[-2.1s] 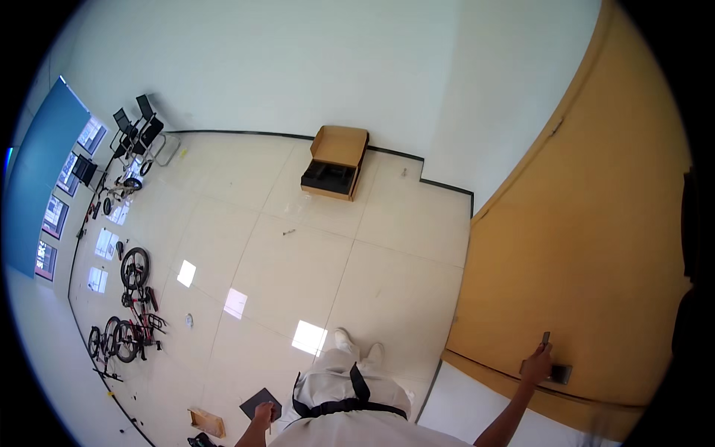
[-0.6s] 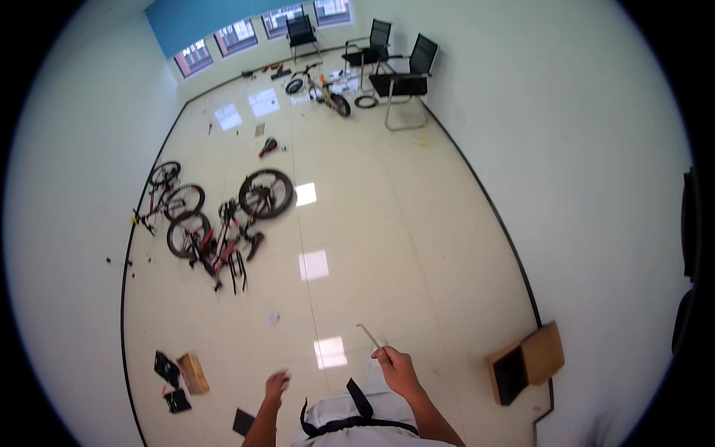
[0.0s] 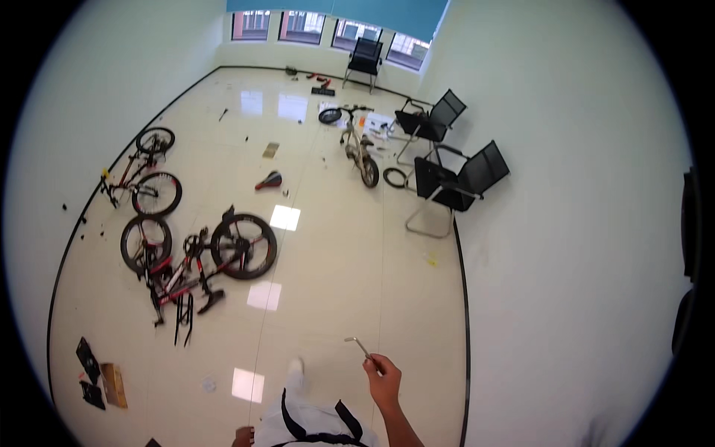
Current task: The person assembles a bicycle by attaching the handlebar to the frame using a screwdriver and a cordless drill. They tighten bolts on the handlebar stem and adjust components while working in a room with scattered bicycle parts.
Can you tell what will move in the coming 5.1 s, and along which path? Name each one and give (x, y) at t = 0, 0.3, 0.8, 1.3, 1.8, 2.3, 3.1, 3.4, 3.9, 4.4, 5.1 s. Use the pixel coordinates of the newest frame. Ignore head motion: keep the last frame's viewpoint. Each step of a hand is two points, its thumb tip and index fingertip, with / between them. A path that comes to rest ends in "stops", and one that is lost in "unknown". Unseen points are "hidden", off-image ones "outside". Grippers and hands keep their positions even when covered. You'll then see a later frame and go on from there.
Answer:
silver L-shaped hex key: (362, 349) (373, 242) (369, 153) (389, 117) (403, 114) (414, 101) (392, 90) (391, 79) (371, 92) (370, 101) (388, 87)
black disc brake caliper: hidden hidden hidden hidden hidden hidden (351, 117) (351, 117) (354, 116) (362, 109) (386, 99)
left hand: (252, 413)/(253, 413) (325, 244)/(326, 239) (356, 150)/(357, 152) (373, 118)/(375, 119) (391, 112)/(392, 116) (402, 97)/(405, 101) (390, 91)/(388, 92) (370, 101)/(367, 103) (358, 110)/(352, 109) (362, 101)/(357, 105) (389, 90)/(383, 94)
right hand: (368, 360)/(369, 356) (383, 252)/(380, 253) (383, 155)/(380, 156) (406, 114)/(400, 118) (413, 112)/(411, 115) (422, 101)/(421, 104) (395, 87)/(394, 89) (390, 79)/(389, 79) (372, 89)/(372, 90) (367, 98)/(366, 101) (391, 82)/(388, 84)

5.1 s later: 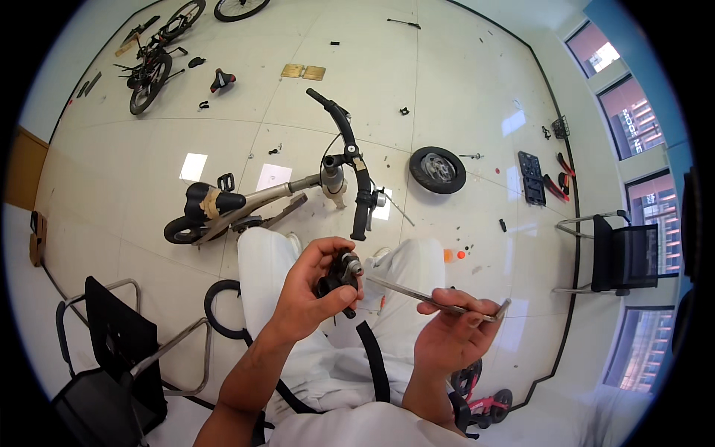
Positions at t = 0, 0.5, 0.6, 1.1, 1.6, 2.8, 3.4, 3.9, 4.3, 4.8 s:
silver L-shaped hex key: (430, 298) (433, 373) (424, 374) (408, 393) (409, 393) (425, 363) (395, 384) (403, 400) (398, 390) (404, 391)
black disc brake caliper: (340, 277) (360, 336) (356, 347) (355, 373) (353, 372) (357, 345) (343, 347) (347, 336) (347, 344) (342, 340)
left hand: (356, 290)/(350, 247) (374, 358)/(370, 326) (371, 368)/(367, 339) (376, 394)/(378, 378) (378, 391)/(378, 374) (367, 367)/(366, 323) (322, 348)/(342, 335) (351, 370)/(356, 321) (346, 385)/(356, 333) (360, 369)/(341, 333)
right hand: (481, 321)/(475, 301) (469, 395)/(471, 377) (460, 390)/(460, 378) (425, 403)/(431, 400) (437, 402)/(426, 396) (459, 390)/(445, 376) (374, 379)/(379, 368) (374, 389)/(385, 380) (368, 385)/(379, 372) (370, 373)/(374, 363)

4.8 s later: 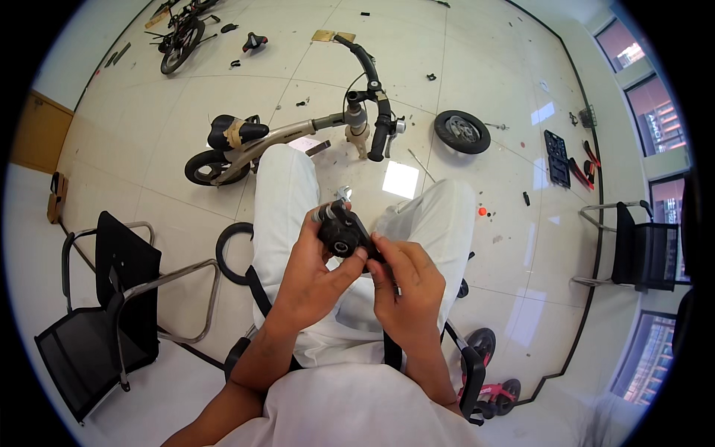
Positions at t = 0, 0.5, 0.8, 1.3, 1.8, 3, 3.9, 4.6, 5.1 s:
silver L-shaped hex key: (411, 283) (420, 283) (411, 277) (419, 290) (432, 275) (434, 290) (445, 290) (387, 263) (385, 263)
black disc brake caliper: (345, 234) (334, 231) (355, 251) (359, 260) (345, 249) (372, 245) (420, 288) (366, 243) (356, 235)
left hand: (360, 252)/(344, 207) (351, 254)/(332, 203) (366, 274)/(352, 215) (372, 290)/(351, 218) (360, 268)/(354, 226) (377, 273)/(362, 203) (407, 306)/(426, 256) (359, 254)/(360, 207) (354, 250)/(349, 203)
right hand: (371, 260)/(377, 236) (378, 265)/(395, 241) (365, 268)/(384, 233) (375, 282)/(392, 256) (517, 297)/(476, 292) (546, 286)/(514, 295) (471, 294)/(474, 254) (399, 271)/(389, 257) (389, 271)/(387, 261)

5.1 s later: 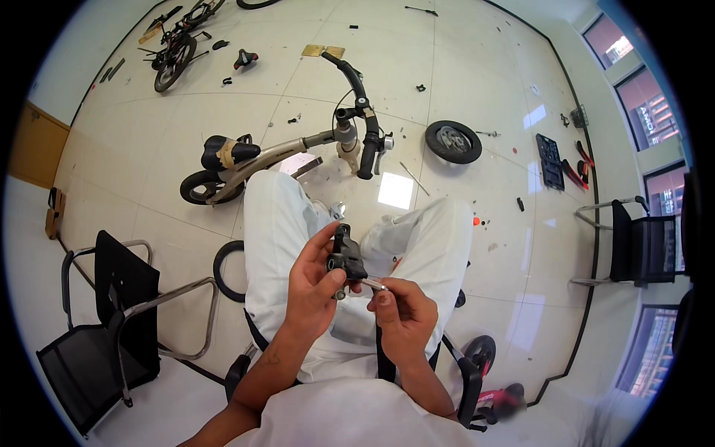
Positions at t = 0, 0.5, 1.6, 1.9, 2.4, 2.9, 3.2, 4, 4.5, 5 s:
silver L-shaped hex key: (374, 284) (393, 184) (363, 174) (377, 171) (397, 140) (404, 134) (384, 140) (379, 137) (345, 137) (336, 131)
black disc brake caliper: (345, 258) (333, 227) (332, 153) (333, 153) (341, 152) (345, 152) (348, 152) (346, 152) (313, 125) (307, 117)
small champagne bicycle with black handlebar: (296, 145) (315, 138) (304, 134) (303, 133) (307, 133) (305, 135) (306, 131) (306, 131) (300, 149) (307, 156)
left hand: (342, 274)/(338, 226) (350, 237)/(337, 207) (354, 157)/(330, 141) (356, 159)/(332, 141) (365, 159)/(341, 139) (370, 155)/(347, 142) (373, 154)/(354, 148) (369, 155)/(352, 144) (328, 130)/(322, 125) (312, 128)/(315, 119)
right hand: (378, 292)/(376, 282) (401, 149)/(395, 156) (384, 143)/(365, 149) (378, 137)/(371, 151) (381, 138)/(386, 156) (406, 136)/(405, 141) (389, 143)/(389, 140) (386, 137)/(388, 135) (349, 143)/(350, 136) (332, 140)/(346, 133)

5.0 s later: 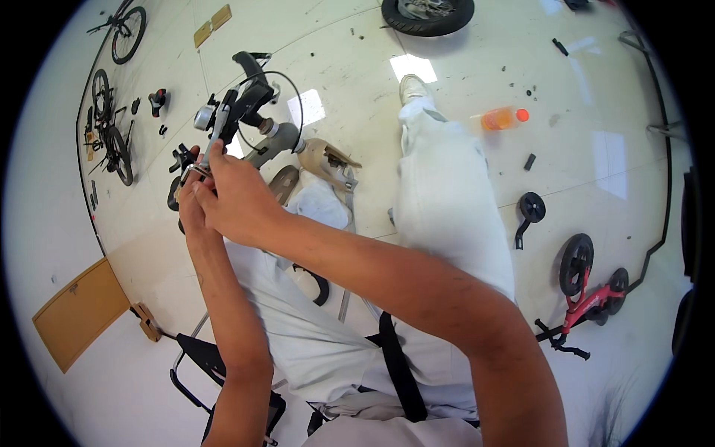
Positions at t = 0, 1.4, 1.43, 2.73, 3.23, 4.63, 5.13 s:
silver L-shaped hex key: (202, 168) (254, 112) (248, 113) (216, 147) (226, 126) (215, 168) (219, 110)
black disc brake caliper: (184, 161) (229, 195) (232, 199) (245, 174) (243, 171) (251, 171) (259, 181)
small champagne bicycle with black handlebar: (248, 164) (247, 179) (242, 181) (235, 178) stops
left hand: (198, 168)/(198, 149) (248, 181)/(239, 176) (250, 182)/(239, 178) (254, 163)/(248, 163) (249, 162)/(246, 162) (260, 163)/(256, 163) (269, 169)/(267, 173)
right hand: (202, 191)/(223, 147) (248, 122)/(265, 134) (246, 122)/(263, 133) (228, 153)/(206, 147) (234, 146)/(221, 124) (202, 148)/(207, 150) (216, 120)/(223, 107)

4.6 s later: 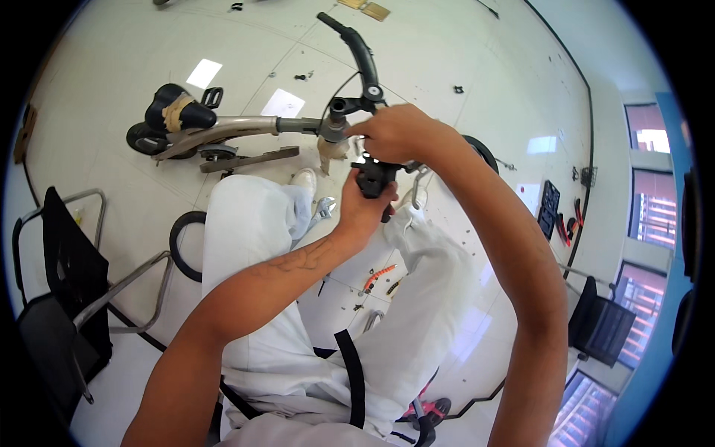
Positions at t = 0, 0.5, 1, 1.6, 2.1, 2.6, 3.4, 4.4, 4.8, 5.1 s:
silver L-shaped hex key: (357, 143) (421, 135) (408, 134) (444, 154) (463, 130) hidden hidden (391, 297) (396, 301) (396, 301)
black disc brake caliper: (373, 177) (365, 185) (356, 165) (390, 192) (399, 202) (379, 156) (139, 208) (400, 294) (409, 291) (409, 291)
small champagne bicycle with black handlebar: (268, 125) (268, 126) (273, 120) (273, 130) (279, 142) (283, 142) (277, 144) stops
left hand: (395, 185)/(380, 176) (392, 194)/(374, 187) (383, 179)/(365, 168) (411, 209)/(401, 196) (417, 222)/(407, 209) (398, 182)/(387, 158) (152, 273)/(160, 171) (356, 270)/(361, 260) (376, 294)/(374, 289) (443, 285)/(435, 308)
right hand: (382, 129)/(362, 122) (418, 139)/(420, 134) (404, 135)/(408, 137) (446, 158)/(448, 144) (466, 133)/(463, 122) (490, 160)/(490, 150) (414, 232)/(417, 211) (399, 292)/(395, 298) (396, 298)/(404, 309) (410, 345)/(397, 350)

